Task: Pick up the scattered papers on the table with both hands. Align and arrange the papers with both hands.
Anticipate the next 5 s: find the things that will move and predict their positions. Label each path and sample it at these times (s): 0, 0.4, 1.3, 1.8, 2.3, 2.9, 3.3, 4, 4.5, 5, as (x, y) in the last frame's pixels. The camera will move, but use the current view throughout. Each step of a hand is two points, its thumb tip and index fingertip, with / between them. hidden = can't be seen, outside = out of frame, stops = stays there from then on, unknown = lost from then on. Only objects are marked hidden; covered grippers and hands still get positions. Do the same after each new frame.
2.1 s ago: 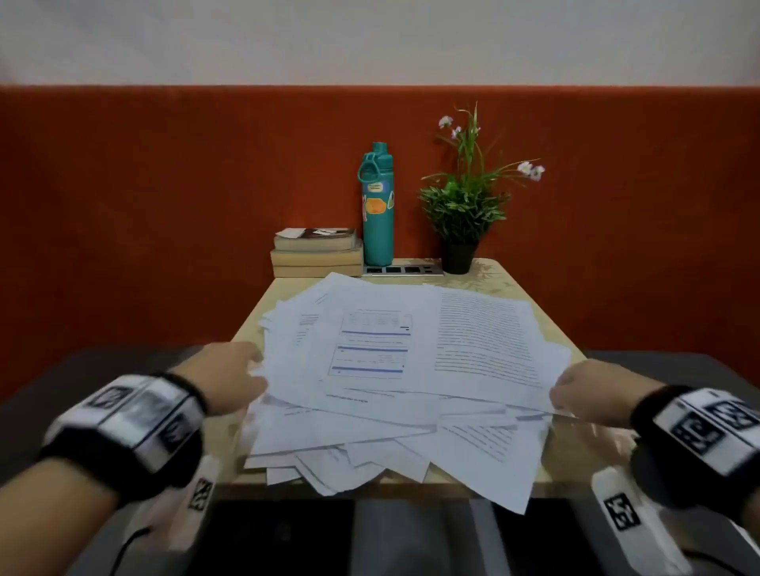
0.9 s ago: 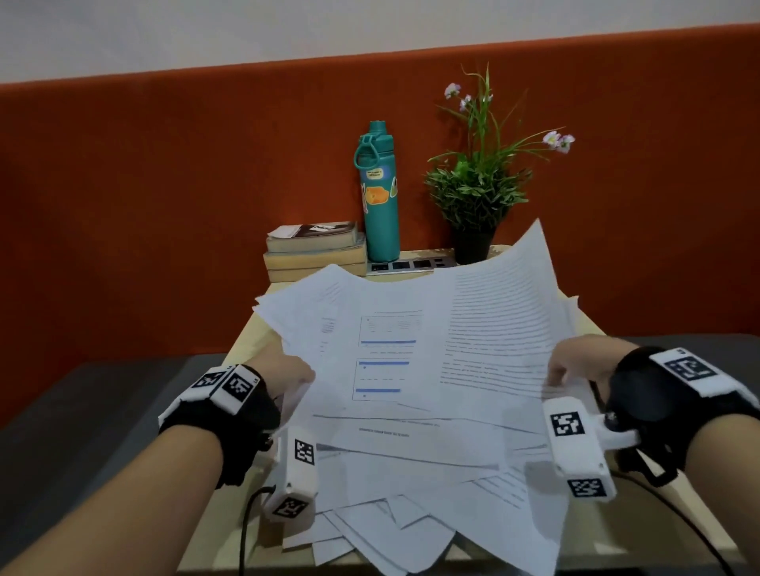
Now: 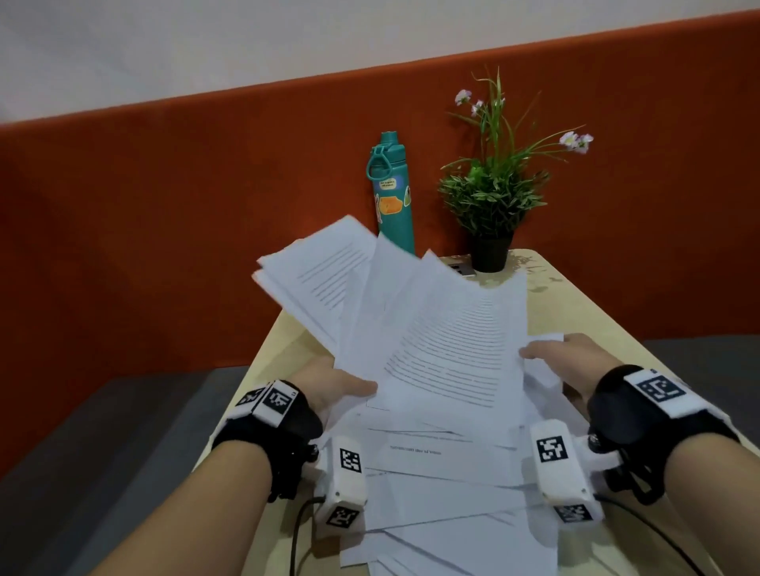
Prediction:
stack of white printed papers: (433, 398) (431, 307) (412, 276) (410, 215) (417, 230) (412, 244) (411, 243) (403, 212) (395, 211) (388, 213)
left hand: (376, 395)/(377, 373) (382, 340)/(368, 334) (367, 316)/(330, 342) (356, 269)/(341, 266) (356, 254)/(349, 238) (361, 259)/(352, 223) (366, 224)/(350, 190) (346, 167)/(306, 144) (337, 210)/(299, 199) (326, 220)/(318, 197)
right hand: (514, 352)/(546, 348) (496, 313)/(509, 301) (489, 306)/(495, 291) (485, 250)/(488, 222) (481, 252)/(493, 223) (482, 228)/(491, 202) (459, 246)/(467, 207) (473, 225)/(487, 192) (536, 217)/(520, 209) (537, 216)/(516, 223)

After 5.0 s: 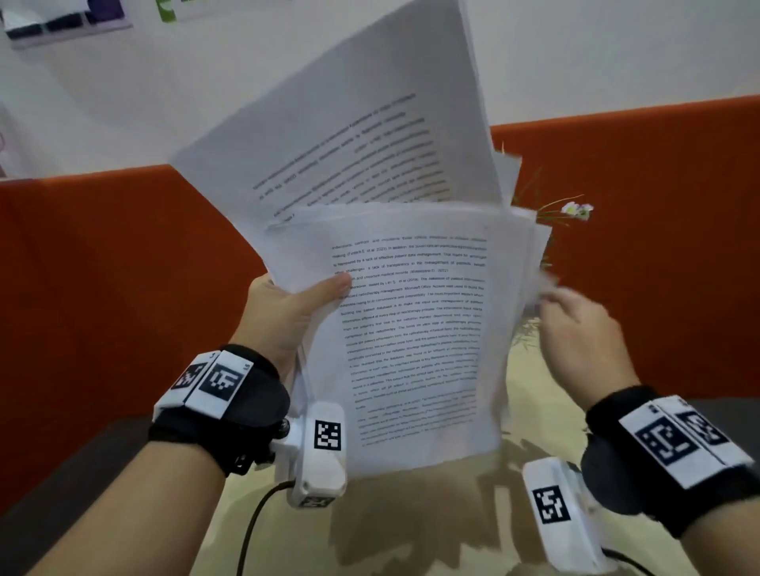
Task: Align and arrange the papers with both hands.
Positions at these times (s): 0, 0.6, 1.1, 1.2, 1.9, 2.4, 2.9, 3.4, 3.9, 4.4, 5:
stack of white printed papers: (404, 279) (418, 274) (419, 265) (421, 270) (419, 295) (407, 314) (431, 286) (417, 225) (424, 255) (415, 270) (409, 291)
left hand: (347, 285)/(340, 264) (364, 260)/(356, 255) (283, 159)/(242, 133) (277, 141)/(235, 99) (301, 118)/(297, 61) (320, 157)/(321, 78) (352, 304)/(291, 259) (343, 274)/(334, 257) (358, 298)/(345, 285) (365, 296)/(352, 283) (356, 303)/(355, 300)
right hand: (544, 287)/(524, 290) (485, 275)/(490, 250) (486, 287)/(498, 257) (481, 300)/(489, 270) (483, 312)/(498, 281) (476, 314)/(483, 281) (491, 290)/(501, 261) (479, 222)/(498, 195) (479, 221)/(525, 196) (465, 255)/(494, 233) (464, 292)/(472, 286)

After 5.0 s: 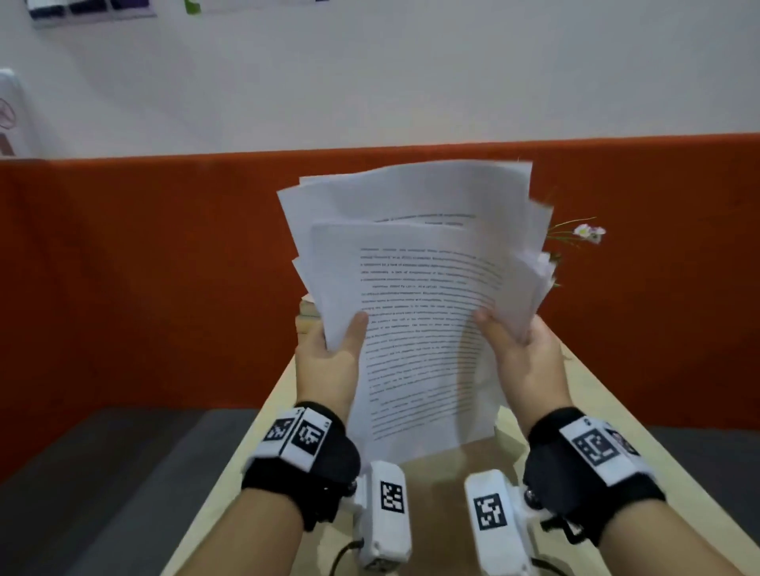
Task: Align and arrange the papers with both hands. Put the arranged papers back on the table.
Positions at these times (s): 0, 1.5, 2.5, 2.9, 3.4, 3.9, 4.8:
stack of white printed papers: (422, 303) (441, 345) (435, 374) (434, 364) (435, 373) (458, 331) (459, 337)
left hand: (367, 311)/(365, 308) (522, 285)/(525, 163) (347, 345)/(335, 332) (346, 349)/(340, 341) (346, 342)/(323, 326) (427, 267)/(424, 260) (378, 254)/(389, 201)
right hand: (477, 309)/(486, 302) (484, 334)/(483, 318) (525, 335)/(535, 321) (520, 345)/(520, 333) (526, 347)/(536, 325) (495, 252)/(493, 229) (537, 256)/(527, 202)

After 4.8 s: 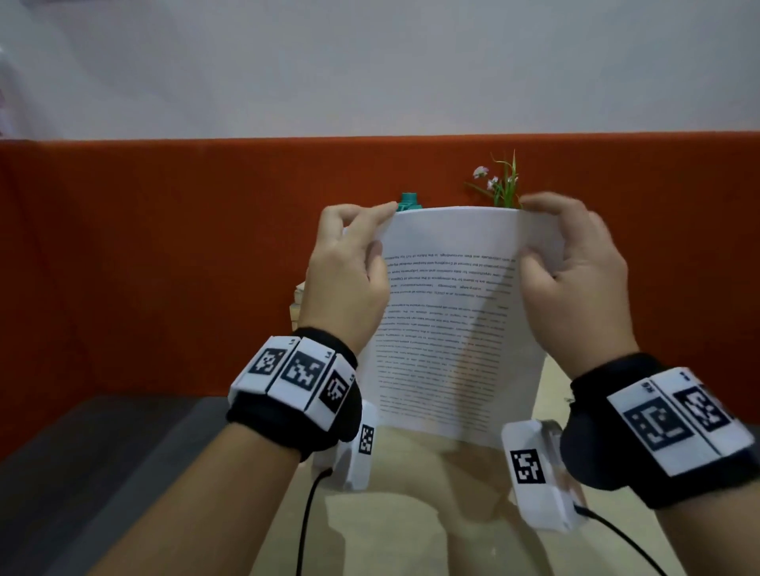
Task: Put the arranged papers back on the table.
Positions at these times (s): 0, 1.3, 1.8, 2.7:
stack of white printed papers: (451, 323) (443, 326) (460, 318) (440, 353)
left hand: (374, 240)/(385, 187) (380, 330)/(376, 315) (402, 264)/(406, 263) (335, 330)/(334, 315)
right hand: (529, 244)/(521, 190) (500, 317)/(498, 316) (506, 257)/(511, 236) (537, 349)/(538, 328)

